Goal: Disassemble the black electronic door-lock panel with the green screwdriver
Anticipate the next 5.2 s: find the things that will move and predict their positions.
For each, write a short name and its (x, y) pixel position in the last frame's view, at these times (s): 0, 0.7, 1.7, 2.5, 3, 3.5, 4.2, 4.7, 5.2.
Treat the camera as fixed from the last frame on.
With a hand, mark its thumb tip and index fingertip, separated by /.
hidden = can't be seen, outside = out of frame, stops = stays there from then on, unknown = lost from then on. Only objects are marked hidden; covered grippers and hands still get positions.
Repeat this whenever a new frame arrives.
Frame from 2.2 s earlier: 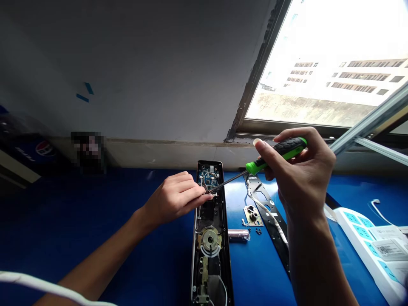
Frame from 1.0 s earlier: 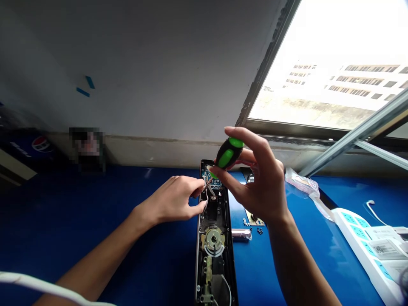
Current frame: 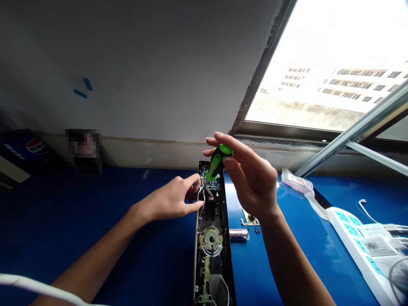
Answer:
green and black screwdriver: (217, 162) (220, 163) (224, 169) (224, 167) (222, 170) (219, 170) (221, 167) (233, 165) (267, 184)
left hand: (204, 203)/(197, 196) (204, 204)/(202, 194) (205, 204)/(202, 194) (205, 204)/(203, 193) (204, 204)/(204, 191) (204, 204)/(206, 188) (203, 203)/(205, 190) (205, 201)/(203, 189) (240, 214)/(245, 210)
right hand: (226, 164)/(217, 137) (231, 163)/(221, 139) (221, 173)/(220, 146) (224, 173)/(224, 145) (226, 175)/(221, 145) (220, 181)/(214, 146) (215, 179)/(214, 151) (225, 176)/(231, 144) (259, 192)/(260, 178)

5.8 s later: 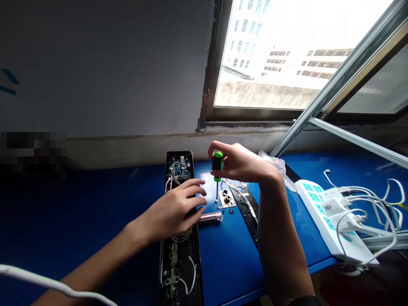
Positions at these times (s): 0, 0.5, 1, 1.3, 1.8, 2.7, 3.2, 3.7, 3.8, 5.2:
green and black screwdriver: (218, 167) (219, 167) (218, 143) (217, 139) (216, 139) (212, 141) (207, 145) (211, 142) (212, 141) (189, 158)
left hand: (204, 208)/(209, 207) (199, 202)/(205, 201) (193, 207)/(195, 193) (188, 191)/(191, 189) (188, 194)/(184, 195) (195, 202)/(175, 201) (198, 205)/(177, 202) (193, 202)/(180, 199) (191, 199)/(182, 197) (183, 205)/(186, 189)
right hand: (215, 173)/(214, 162) (215, 173)/(217, 161) (206, 149)/(219, 124) (204, 140)/(224, 117) (204, 139)/(223, 117) (196, 146)/(217, 121) (202, 164)/(207, 108) (202, 166)/(213, 113) (203, 165)/(213, 113) (183, 172)/(173, 144)

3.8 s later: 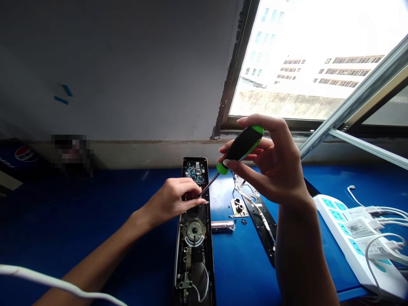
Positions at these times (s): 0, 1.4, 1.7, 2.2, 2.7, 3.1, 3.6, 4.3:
green and black screwdriver: (237, 151) (212, 165) (198, 176) (201, 179) (205, 175) stops
left hand: (207, 204)/(198, 201) (198, 209)/(201, 193) (197, 208)/(200, 190) (193, 207)/(200, 190) stops
right hand: (226, 172)/(240, 126) (205, 178)/(199, 152) (195, 187)/(179, 160) (199, 186)/(187, 165) (207, 178)/(195, 158) (211, 173)/(195, 152) (212, 176)/(201, 155) (216, 172)/(202, 153)

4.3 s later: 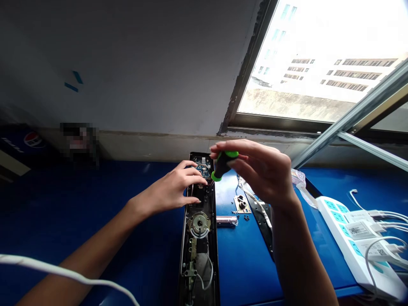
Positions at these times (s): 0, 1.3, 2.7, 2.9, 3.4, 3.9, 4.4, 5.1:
green and black screwdriver: (222, 167) (221, 167) (227, 162) (232, 158) (240, 173) (256, 158) (256, 153) (258, 142)
left hand: (198, 202)/(207, 187) (199, 202)/(208, 185) (203, 203)/(212, 176) (206, 198)/(212, 171) (223, 207)/(227, 205) (217, 210)/(223, 197) (216, 201)/(216, 199) (213, 187)/(212, 184)
right hand: (231, 165)/(221, 145) (228, 171)/(218, 146) (220, 173)/(220, 147) (228, 167)/(230, 140) (235, 178)/(234, 166) (244, 162)/(251, 137) (244, 155)/(260, 130) (248, 146)/(268, 114)

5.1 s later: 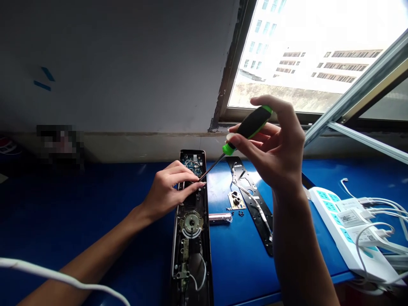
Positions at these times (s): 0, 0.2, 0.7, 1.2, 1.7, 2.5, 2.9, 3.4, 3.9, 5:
green and black screwdriver: (243, 135) (238, 134) (213, 143) (207, 146) (205, 153) (209, 152) (208, 151) (205, 151) (211, 153) (208, 155)
left hand: (203, 186)/(202, 182) (204, 190)/(204, 176) (199, 190)/(201, 177) (200, 191)/(200, 174) (199, 193)/(199, 177) stops
right hand: (232, 141)/(252, 105) (227, 148)/(245, 103) (211, 154)/(207, 121) (209, 148)/(196, 121) (206, 154)/(198, 132) (208, 153)/(201, 132) (212, 149)/(200, 128) (211, 149)/(197, 129) (207, 154)/(200, 134) (210, 159)/(199, 138)

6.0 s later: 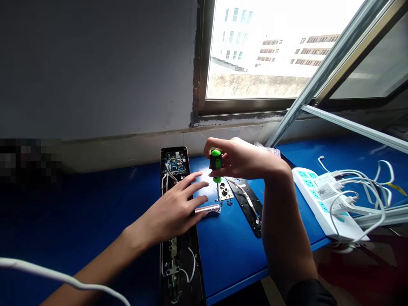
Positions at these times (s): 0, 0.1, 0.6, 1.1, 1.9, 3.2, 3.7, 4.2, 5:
green and black screwdriver: (216, 167) (215, 167) (211, 162) (201, 137) (165, 147) (145, 159) (142, 165) (133, 163) (138, 163)
left hand: (205, 210)/(209, 202) (207, 211)/(211, 204) (202, 208)/(206, 198) (184, 205)/(186, 197) (174, 198)/(171, 200) (163, 196)/(156, 197) (163, 195)/(161, 195) stops
right hand: (212, 175)/(207, 160) (211, 174)/(205, 160) (206, 167)/(202, 152) (190, 138)/(204, 110) (170, 162)/(151, 107) (158, 171)/(125, 132) (145, 179)/(115, 144) (148, 167)/(114, 140) (158, 159)/(119, 139)

